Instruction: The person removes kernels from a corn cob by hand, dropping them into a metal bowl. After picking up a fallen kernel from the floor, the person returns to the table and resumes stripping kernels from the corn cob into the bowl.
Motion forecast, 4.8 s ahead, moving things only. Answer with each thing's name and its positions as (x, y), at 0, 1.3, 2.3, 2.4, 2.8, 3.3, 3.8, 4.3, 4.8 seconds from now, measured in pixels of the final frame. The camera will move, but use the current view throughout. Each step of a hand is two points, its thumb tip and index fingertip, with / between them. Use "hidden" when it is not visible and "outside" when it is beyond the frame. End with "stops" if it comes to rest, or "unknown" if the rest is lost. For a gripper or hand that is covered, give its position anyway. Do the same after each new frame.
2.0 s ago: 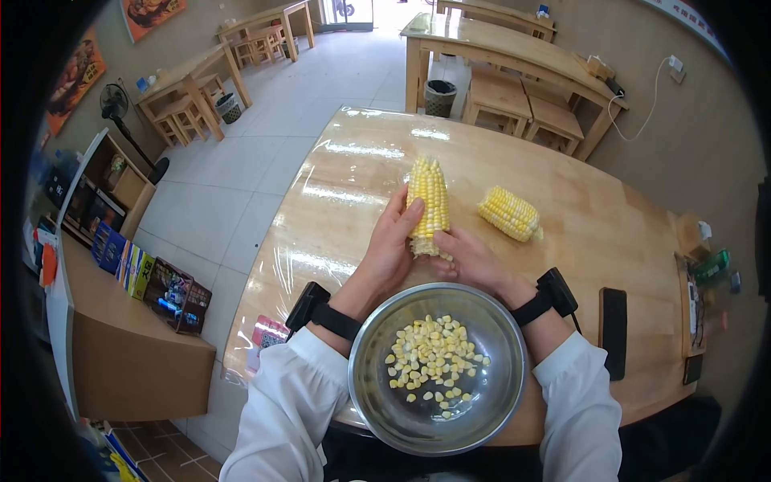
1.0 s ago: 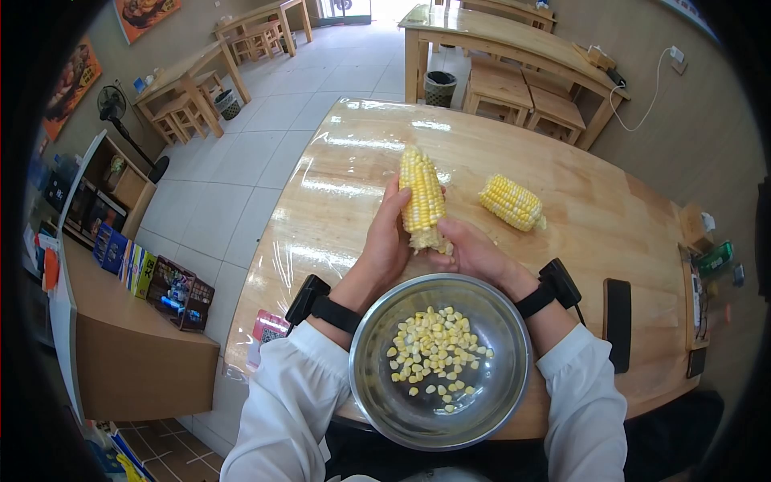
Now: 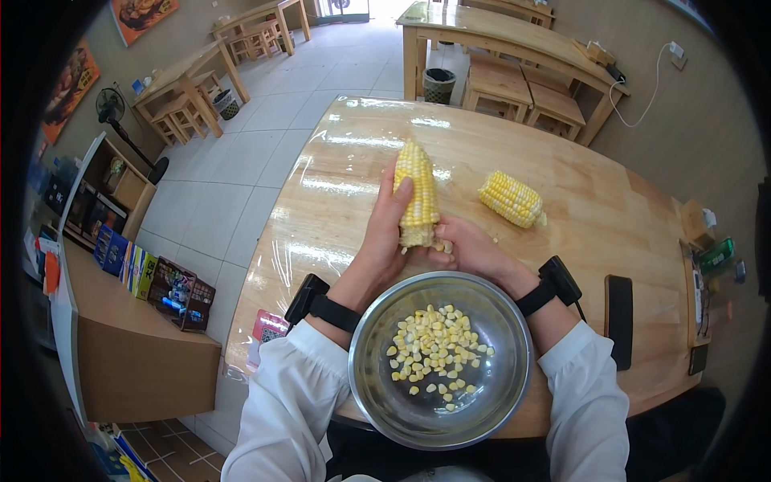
left hand: (406, 179)/(407, 159) (397, 178)/(420, 172) (407, 182)/(413, 165) (413, 188)/(412, 168) (407, 191)/(414, 165) (414, 191)/(406, 154) (412, 186)/(421, 169) (408, 184)/(418, 167) (397, 179)/(419, 175)
right hand: (427, 227)/(414, 232) (433, 215)/(419, 226) (432, 220)/(420, 228) (433, 227)/(421, 228) (445, 228)/(427, 226) (445, 220)/(429, 219) (439, 215)/(424, 224) (439, 216)/(424, 228) (442, 222)/(424, 231)

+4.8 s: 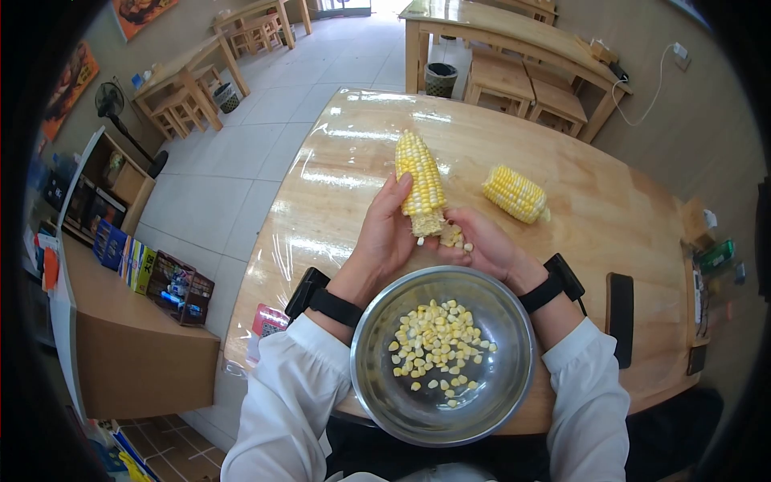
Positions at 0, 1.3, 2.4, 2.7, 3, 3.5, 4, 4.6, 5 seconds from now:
long tapered corn cob: (420, 183) (430, 199) (421, 191) stops
left hand: (401, 173)/(423, 169) (404, 176)/(448, 175) (416, 182)/(424, 175) (409, 176)/(431, 179) (417, 181)/(432, 181) (418, 183)/(429, 181) (423, 187)/(427, 179) (420, 185)/(425, 181) (413, 185)/(423, 174)
right hand: (446, 218)/(428, 227) (485, 455)/(481, 466) (449, 204)/(434, 216) (440, 207)/(430, 210) (447, 205)/(431, 204) (449, 209)/(435, 210) (440, 215)/(432, 215) (444, 216)/(432, 214) (437, 213)/(430, 218)

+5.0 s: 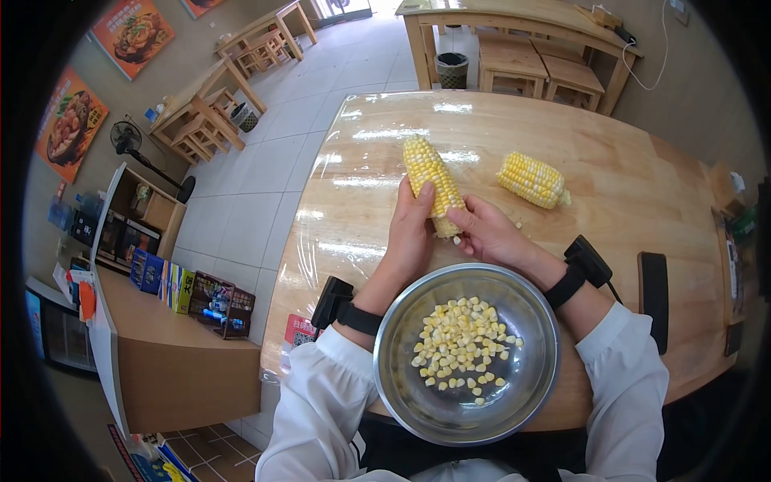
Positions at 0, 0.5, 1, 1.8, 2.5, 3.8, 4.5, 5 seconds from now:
right hand: (449, 208)/(445, 213) (450, 209)/(444, 210) (443, 222)/(445, 216) (455, 198)/(447, 220) (460, 208)/(452, 215) (464, 218)/(456, 213) (454, 213)/(458, 202) (468, 210)/(457, 208)

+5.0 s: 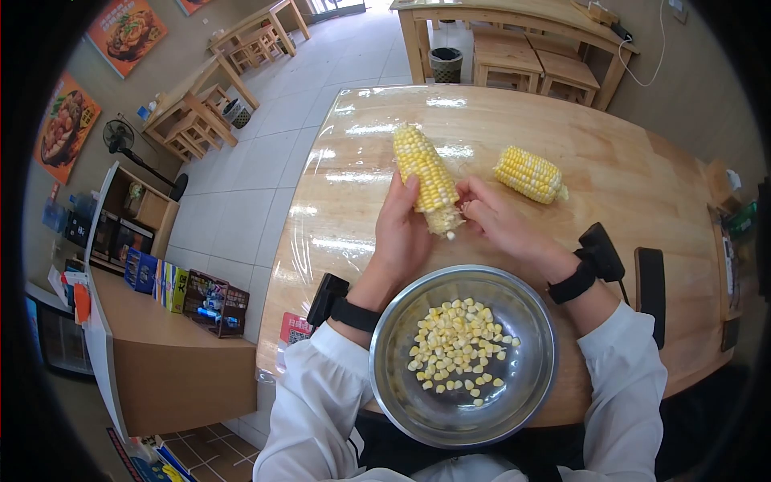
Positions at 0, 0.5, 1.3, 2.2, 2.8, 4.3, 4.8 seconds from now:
long tapered corn cob: (426, 178) (412, 180) (405, 180) (421, 178) (420, 173) (433, 181) (432, 181)
left hand: (411, 176)/(427, 157) (387, 176)/(426, 161) (380, 177)/(416, 165) (400, 178)/(427, 159) (427, 178)/(417, 154) stops
right hand: (465, 207)/(453, 204) (483, 197)/(458, 191) (481, 234)/(443, 234) (489, 196)/(488, 203) (465, 198)/(467, 218) (459, 201)/(445, 207) (464, 197)/(446, 203)

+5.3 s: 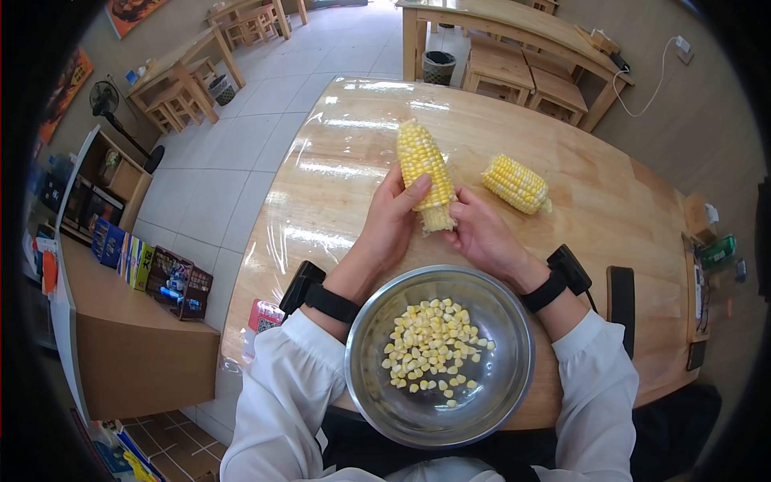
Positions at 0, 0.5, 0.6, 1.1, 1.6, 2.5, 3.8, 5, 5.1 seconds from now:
left hand: (426, 175)/(430, 160) (428, 177)/(432, 163) (430, 177)/(432, 162) (432, 176)/(434, 163) (432, 178)/(430, 160) (442, 186)/(438, 171) (422, 171)/(430, 163) (430, 174)/(426, 161) (429, 173)/(425, 162)
right hand: (452, 197)/(437, 195) (454, 198)/(435, 200) (454, 194)/(435, 200) (445, 203)/(432, 200) (448, 200)/(433, 198) (447, 207)/(431, 203) (448, 208)/(429, 201) (441, 211)/(427, 210) (444, 210)/(427, 209)

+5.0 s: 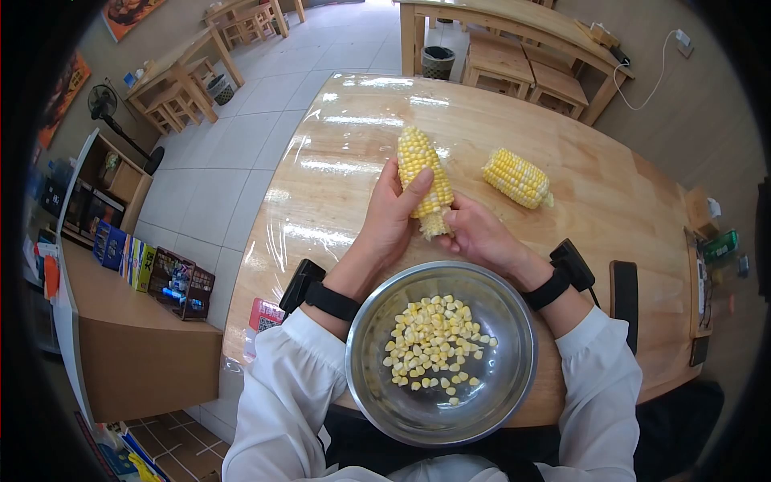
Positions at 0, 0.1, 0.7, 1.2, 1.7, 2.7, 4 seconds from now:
long tapered corn cob: (425, 182) (424, 182) (437, 187) (433, 184) (416, 171) (440, 182) (467, 187)
left hand: (429, 169)/(425, 156) (428, 169)/(424, 157) (436, 175)/(439, 167) (438, 178)/(434, 164) (389, 156)/(416, 146) (412, 163)/(444, 160) (436, 197)/(471, 185)
right hand: (441, 207)/(426, 206) (443, 205)/(427, 205) (447, 198)/(430, 207) (446, 204)/(434, 208) (480, 183)/(466, 196) (478, 169)/(468, 163) (486, 167)/(456, 172)

